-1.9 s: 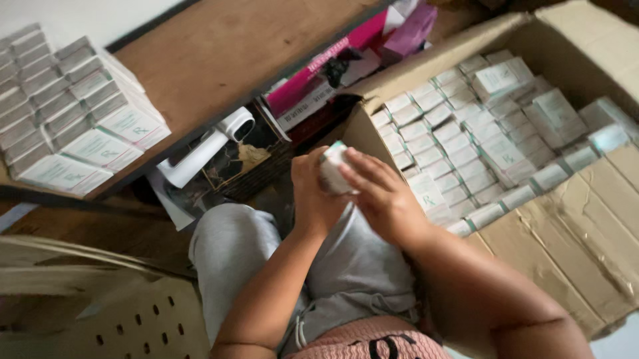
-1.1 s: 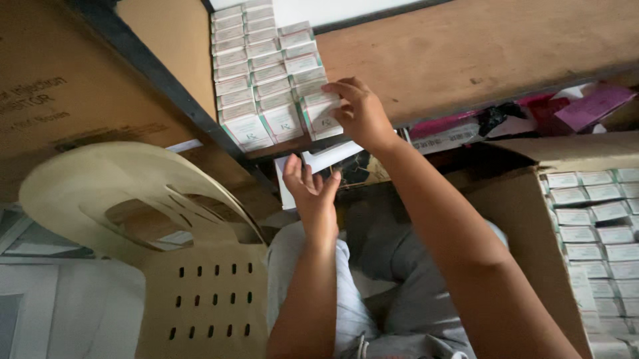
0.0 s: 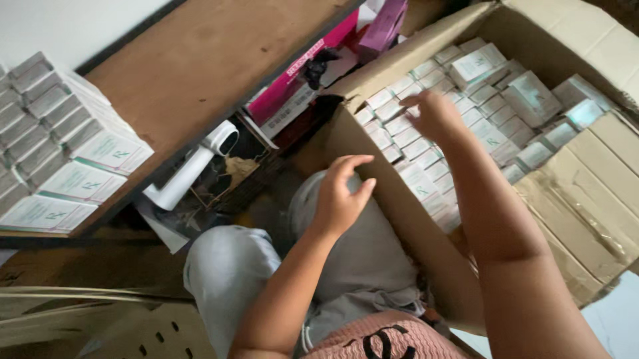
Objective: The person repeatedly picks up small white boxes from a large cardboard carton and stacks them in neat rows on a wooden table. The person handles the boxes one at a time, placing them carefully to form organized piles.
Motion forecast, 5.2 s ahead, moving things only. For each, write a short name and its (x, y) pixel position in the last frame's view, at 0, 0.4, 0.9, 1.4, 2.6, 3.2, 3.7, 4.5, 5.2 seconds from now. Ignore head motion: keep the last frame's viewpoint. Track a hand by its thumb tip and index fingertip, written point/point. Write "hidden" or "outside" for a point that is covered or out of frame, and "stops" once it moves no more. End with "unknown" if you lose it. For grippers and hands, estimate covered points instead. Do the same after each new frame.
small white Rx box: (417, 183) (417, 183) (423, 168) (372, 172) (360, 171) (373, 172) (361, 169) (354, 154) (364, 162)
left hand: (372, 179)/(369, 158) (376, 163)/(373, 150) (377, 169)/(374, 159) (381, 173)/(352, 143) (351, 178)/(351, 146) (385, 197)/(357, 156) (359, 172)/(335, 148) (359, 175)/(322, 143) (375, 175)/(342, 144)
right hand: (404, 120)/(398, 102) (389, 161)/(394, 142) (422, 194)/(409, 162) (391, 192)/(382, 150) (395, 174)/(385, 154) (399, 168)/(389, 140) (391, 179)/(375, 166) (380, 163)/(375, 139) (391, 156)/(393, 145)

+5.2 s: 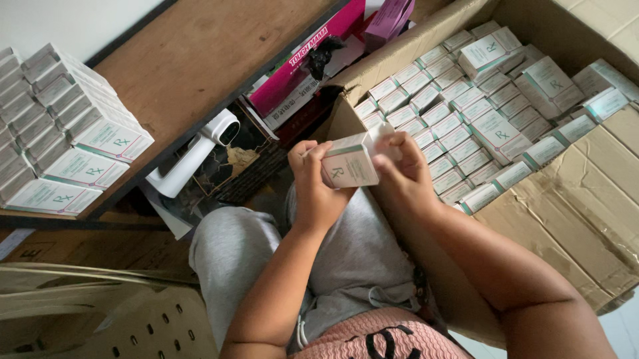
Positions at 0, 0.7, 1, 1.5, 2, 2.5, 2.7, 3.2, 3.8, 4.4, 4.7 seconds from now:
small white Rx box: (349, 161) (345, 161) (344, 160) (343, 162) (277, 150) (125, 142) (117, 130) (117, 124) (116, 143) stops
left hand: (363, 174)/(328, 142) (357, 174)/(326, 143) (357, 174)/(323, 143) (356, 173)/(319, 145) (307, 159)/(250, 143) (180, 186)/(132, 192) (176, 184)/(135, 191) (176, 181)/(137, 185) (193, 178)/(155, 179) (406, 161)/(412, 148) (407, 167)/(406, 160)
right hand: (379, 156)/(382, 144) (376, 160)/(378, 147) (381, 158)/(380, 149) (370, 163)/(373, 156) (304, 156)/(291, 143) (152, 136)/(117, 127) (140, 129)/(104, 111) (138, 143)/(91, 81) (149, 153)/(106, 76) (419, 171)/(416, 146) (426, 172)/(418, 147)

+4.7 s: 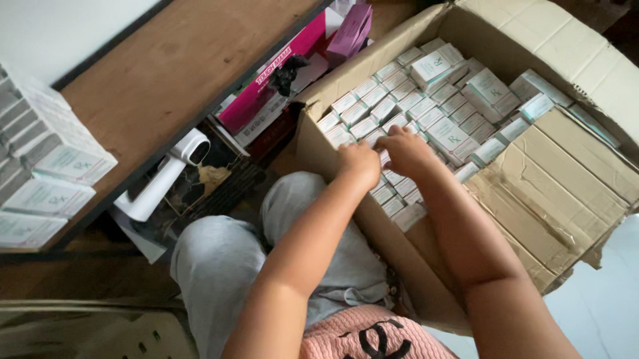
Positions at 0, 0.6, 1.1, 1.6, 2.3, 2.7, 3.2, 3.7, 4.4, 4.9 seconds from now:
small white Rx box: (381, 153) (359, 175) (300, 161) (300, 159) (289, 159) (299, 159) (299, 166) (196, 155) (72, 139) (83, 139)
left hand: (370, 166)/(369, 160) (367, 211)/(348, 144) (285, 170)/(289, 144) (294, 174)/(292, 142) (287, 168)/(274, 140) (306, 168)/(275, 144) (316, 166)/(284, 149) (234, 152)/(186, 158) (152, 182)/(106, 184) (162, 176)/(124, 178)
right hand: (389, 170)/(380, 147) (387, 175)/(379, 173) (313, 178)/(309, 164) (319, 163)/(318, 161) (343, 138)/(347, 142) (321, 166)/(312, 157) (322, 174)/(322, 156) (216, 162)/(206, 142) (113, 149)/(80, 96) (116, 153)/(91, 98)

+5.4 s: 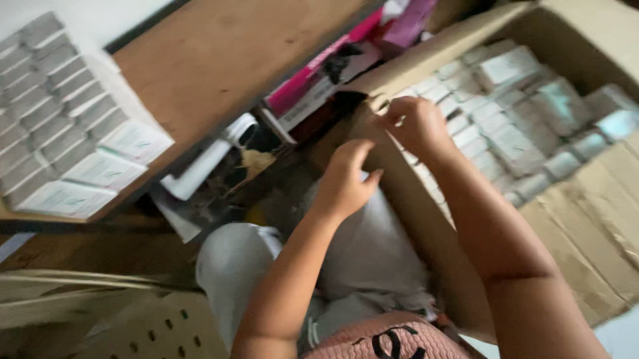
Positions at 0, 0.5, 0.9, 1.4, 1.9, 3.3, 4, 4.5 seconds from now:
small white Rx box: hidden hidden (443, 179) (468, 190) (439, 186) (408, 170) (421, 176) (402, 172)
small white Rx box: hidden hidden (417, 159) (442, 147) (447, 142) hidden hidden hidden
left hand: (378, 168)/(374, 141) (422, 165)/(428, 155) (385, 163)/(383, 142) (444, 198)/(404, 138) (417, 205)/(391, 150) (363, 171)/(369, 133) (379, 172)/(372, 134) (363, 170)/(358, 140)
right hand: (378, 122)/(392, 123) (428, 215)/(414, 178) (428, 195)/(426, 159) (425, 187)/(460, 141) (447, 161)/(447, 123) (414, 170)/(415, 125) (413, 168)/(416, 139) (401, 169)/(411, 153)

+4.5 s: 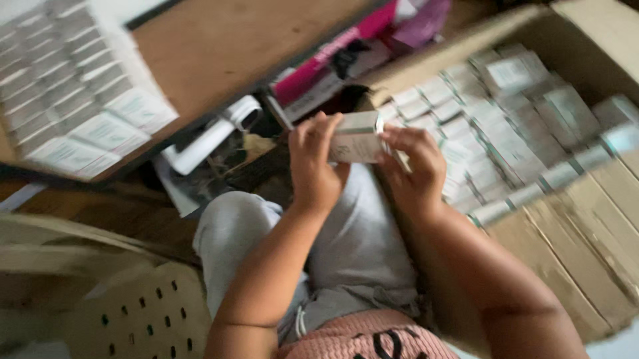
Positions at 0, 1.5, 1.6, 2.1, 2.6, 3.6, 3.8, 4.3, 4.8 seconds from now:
small white Rx box: (354, 138) (144, 99) (142, 100) (146, 120) stops
small white Rx box: hidden (460, 146) (460, 146) (460, 146) (425, 166) (382, 158) (397, 181) (387, 159) (388, 168)
left hand: (344, 153)/(337, 120) (205, 135)/(173, 118) (202, 134)/(176, 117) (368, 180)/(354, 136) (418, 197)/(406, 152) (384, 172)/(390, 130) (386, 209)/(395, 160) (393, 171)/(383, 125) (383, 180)/(391, 141)
right hand: (379, 151)/(386, 134) (171, 123)/(134, 82) (172, 118)/(126, 80) (352, 143)/(357, 133) (423, 168)/(439, 137) (407, 177)/(405, 146) (415, 191)/(419, 148) (397, 177)/(404, 142) (420, 172)/(417, 135)

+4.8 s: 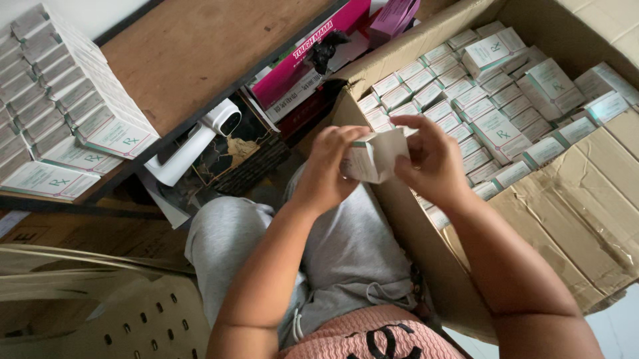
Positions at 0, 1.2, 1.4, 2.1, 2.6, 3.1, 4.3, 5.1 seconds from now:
small white Rx box: (369, 158) (211, 141) (118, 182) (91, 152) (96, 156) stops
small white Rx box: hidden hidden hidden hidden hidden hidden (418, 143) (369, 142)
left hand: (366, 170)/(368, 130) (222, 134)/(218, 136) (132, 176)/(83, 191) (145, 169)/(94, 167) (148, 162)/(88, 164) (158, 160)/(94, 165) (379, 156)/(379, 130) (370, 166)/(342, 130)
right hand: (401, 159)/(394, 121) (232, 155)/(189, 131) (140, 188)/(97, 164) (105, 149)/(75, 135) (123, 142)/(76, 89) (143, 139)/(85, 79) (417, 152)/(432, 135) (395, 142)/(402, 123)

